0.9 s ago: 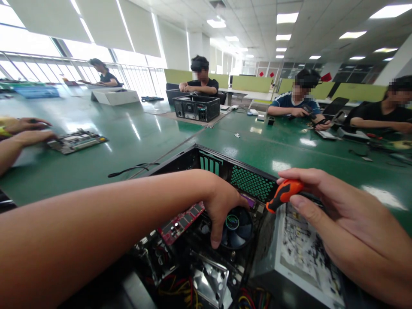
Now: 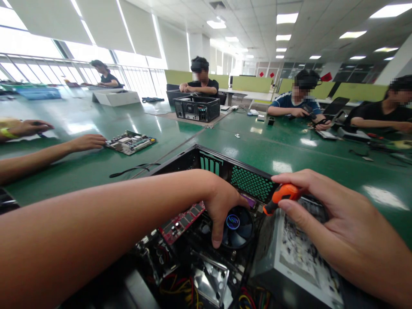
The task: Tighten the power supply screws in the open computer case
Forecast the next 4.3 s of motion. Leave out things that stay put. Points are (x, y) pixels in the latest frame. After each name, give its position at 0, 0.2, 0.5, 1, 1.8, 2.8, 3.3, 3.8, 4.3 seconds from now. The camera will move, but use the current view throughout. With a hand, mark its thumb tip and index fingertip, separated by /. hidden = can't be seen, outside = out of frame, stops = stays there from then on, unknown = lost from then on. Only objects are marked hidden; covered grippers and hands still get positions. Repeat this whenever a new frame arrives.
orange and black screwdriver: (277, 200) (276, 197) (276, 197) (277, 197) (283, 202) (273, 234) (265, 233) (266, 237) (266, 247)
left hand: (214, 242)/(254, 210) (215, 245)/(256, 209) (216, 251)/(257, 210) (219, 232)/(257, 204) (242, 231)/(254, 211) (229, 237)/(250, 218) (240, 217)/(250, 213) (239, 214)/(251, 211) (234, 212)/(253, 211)
right hand: (287, 205)/(276, 186) (292, 201)/(276, 178) (291, 203)/(274, 182) (292, 201)/(275, 182) (287, 210)/(281, 196) (299, 251)/(286, 218) (287, 245)/(267, 215) (289, 242)/(268, 215) (282, 267)/(266, 244)

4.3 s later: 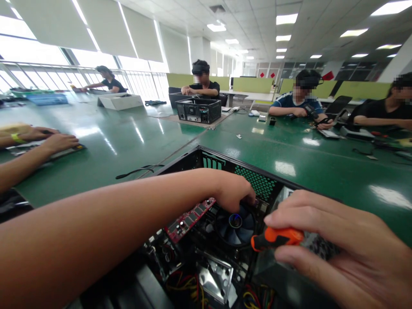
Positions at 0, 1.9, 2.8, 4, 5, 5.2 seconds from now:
orange and black screwdriver: (269, 240) (281, 195) (278, 194) (282, 201) (283, 204) (269, 231)
left hand: (238, 210)/(256, 210) (232, 211)/(251, 208) (228, 228)/(253, 214) (242, 212)/(258, 213) (227, 222)/(254, 216) (226, 227)/(254, 216)
right hand: (284, 259)/(269, 237) (296, 197)/(282, 176) (292, 198)/(279, 178) (284, 207)/(283, 195) (299, 208)/(287, 185) (290, 239)/(272, 211)

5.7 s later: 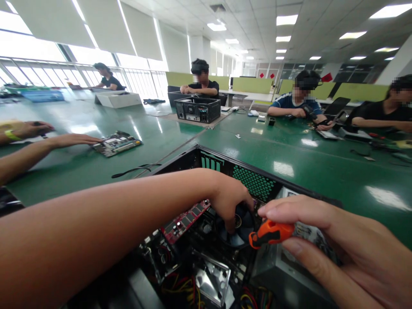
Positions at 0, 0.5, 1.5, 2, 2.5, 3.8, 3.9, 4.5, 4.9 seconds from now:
orange and black screwdriver: (265, 235) (265, 235) (266, 246) (265, 237) (286, 189) (279, 198) (280, 193) (282, 202) (285, 193)
left hand: (230, 235)/(253, 219) (232, 235)/(252, 220) (233, 235)/(251, 219) (235, 235)/(251, 221) (247, 230)/(257, 219) (248, 224)/(256, 220) (247, 221)/(256, 220) (232, 213)/(254, 216) (229, 217)/(253, 219)
right hand: (288, 249)/(267, 218) (286, 242)/(266, 213) (298, 266)/(273, 250) (288, 250)/(265, 221) (303, 193)/(290, 171) (290, 201)/(278, 181) (293, 197)/(281, 175) (286, 202)/(289, 189) (303, 197)/(295, 171)

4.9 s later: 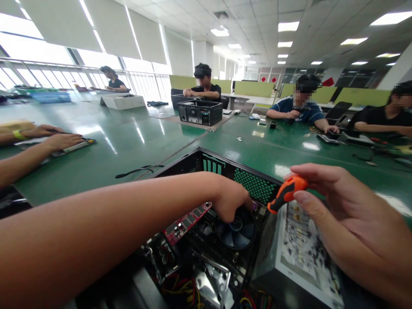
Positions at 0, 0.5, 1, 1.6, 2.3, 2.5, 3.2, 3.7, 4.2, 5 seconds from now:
orange and black screwdriver: (283, 195) (269, 225) (266, 226) (264, 232) (287, 196) (280, 197) (277, 201) (279, 201) (279, 207) (274, 229)
left hand: (229, 218)/(253, 220) (229, 235)/(250, 223) (238, 237)/(251, 222) (244, 221)/(251, 220) (242, 218)/(251, 217) (240, 216)/(251, 216) (230, 212)/(252, 216) (228, 231)/(254, 217) (242, 234)/(253, 220) (229, 214)/(247, 218)
right hand: (300, 199)/(293, 174) (289, 232)/(275, 205) (289, 227)/(271, 204) (289, 238)/(270, 217) (304, 197)/(291, 177) (295, 198)/(281, 176) (292, 202)/(277, 182) (289, 204)/(277, 184) (281, 212)/(286, 198) (293, 234)/(276, 206)

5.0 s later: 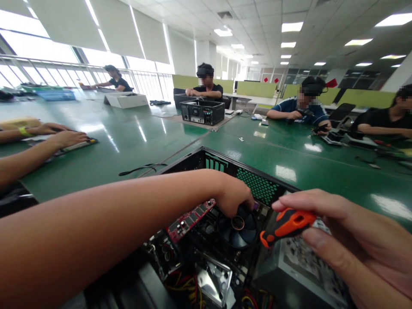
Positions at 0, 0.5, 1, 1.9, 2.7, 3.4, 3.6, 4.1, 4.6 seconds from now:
orange and black screwdriver: (281, 228) (271, 229) (272, 246) (272, 231) (273, 239) (286, 199) (284, 199) (283, 203) (283, 199)
right hand: (300, 233)/(282, 205) (289, 238)/(270, 207) (294, 257)/(273, 232) (292, 240)/(272, 210) (290, 251)/(274, 225) (301, 201)/(284, 177) (301, 201)/(284, 179) (290, 206)/(281, 189) (295, 202)/(287, 183)

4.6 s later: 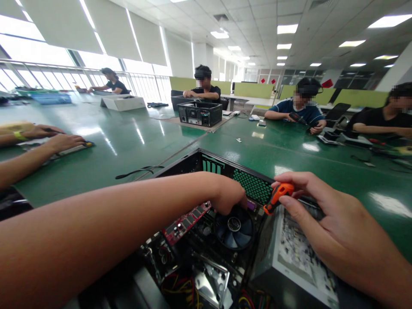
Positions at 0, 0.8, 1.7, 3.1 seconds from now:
orange and black screwdriver: (275, 199) (277, 207) hidden (267, 244)
right hand: (286, 202)/(279, 183) (280, 209)/(286, 195) unknown

